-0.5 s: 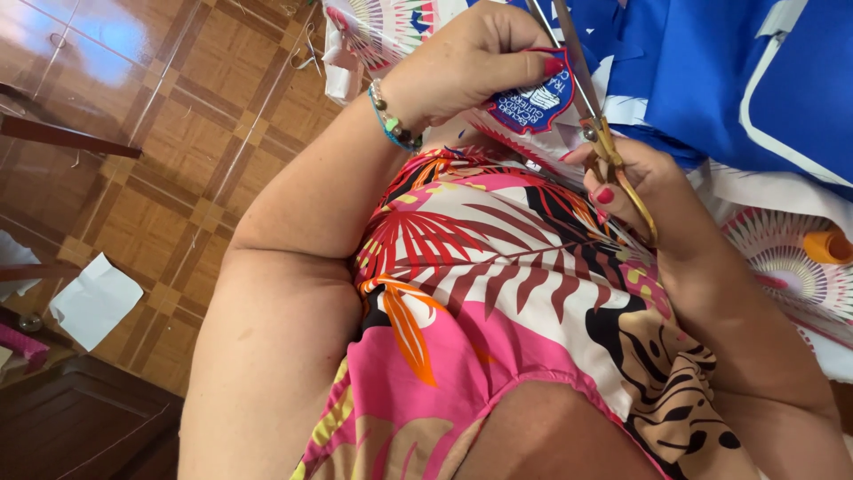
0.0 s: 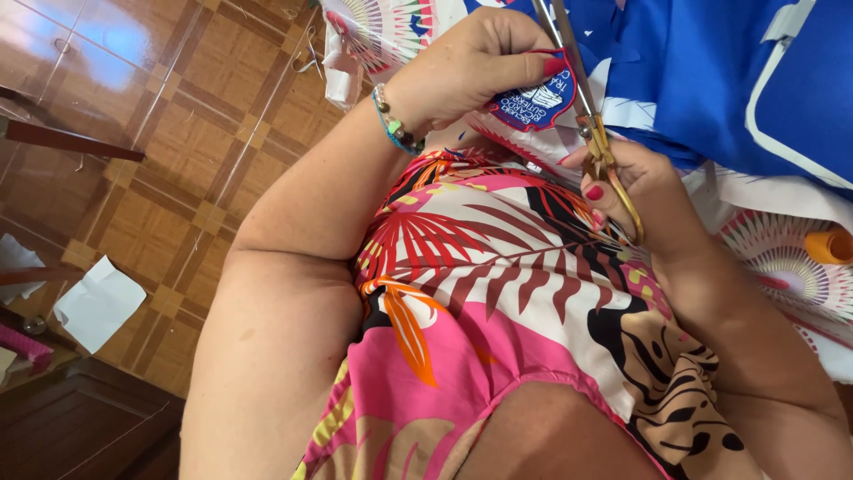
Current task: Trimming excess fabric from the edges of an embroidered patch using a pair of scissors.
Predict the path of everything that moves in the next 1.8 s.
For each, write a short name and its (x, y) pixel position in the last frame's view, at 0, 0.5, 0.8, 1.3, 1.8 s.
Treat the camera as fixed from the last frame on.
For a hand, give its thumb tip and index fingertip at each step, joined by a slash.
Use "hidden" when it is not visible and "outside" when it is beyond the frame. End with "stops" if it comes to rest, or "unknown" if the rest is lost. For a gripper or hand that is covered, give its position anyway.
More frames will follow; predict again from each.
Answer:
blue embroidered patch with red border: (536, 93) (542, 81) (550, 79) (554, 86) (548, 72)
gold-handled scissors: (592, 127) (588, 114) (598, 113) (601, 113) (607, 72)
left hand: (561, 69)/(554, 91) (565, 53)/(545, 78) (568, 59)/(563, 78) (565, 58)/(531, 88) (558, 61)/(558, 79)
right hand: (579, 184)/(567, 166) (573, 166)/(566, 162) (581, 170)/(565, 154) (591, 171)/(570, 149) (597, 133)/(578, 133)

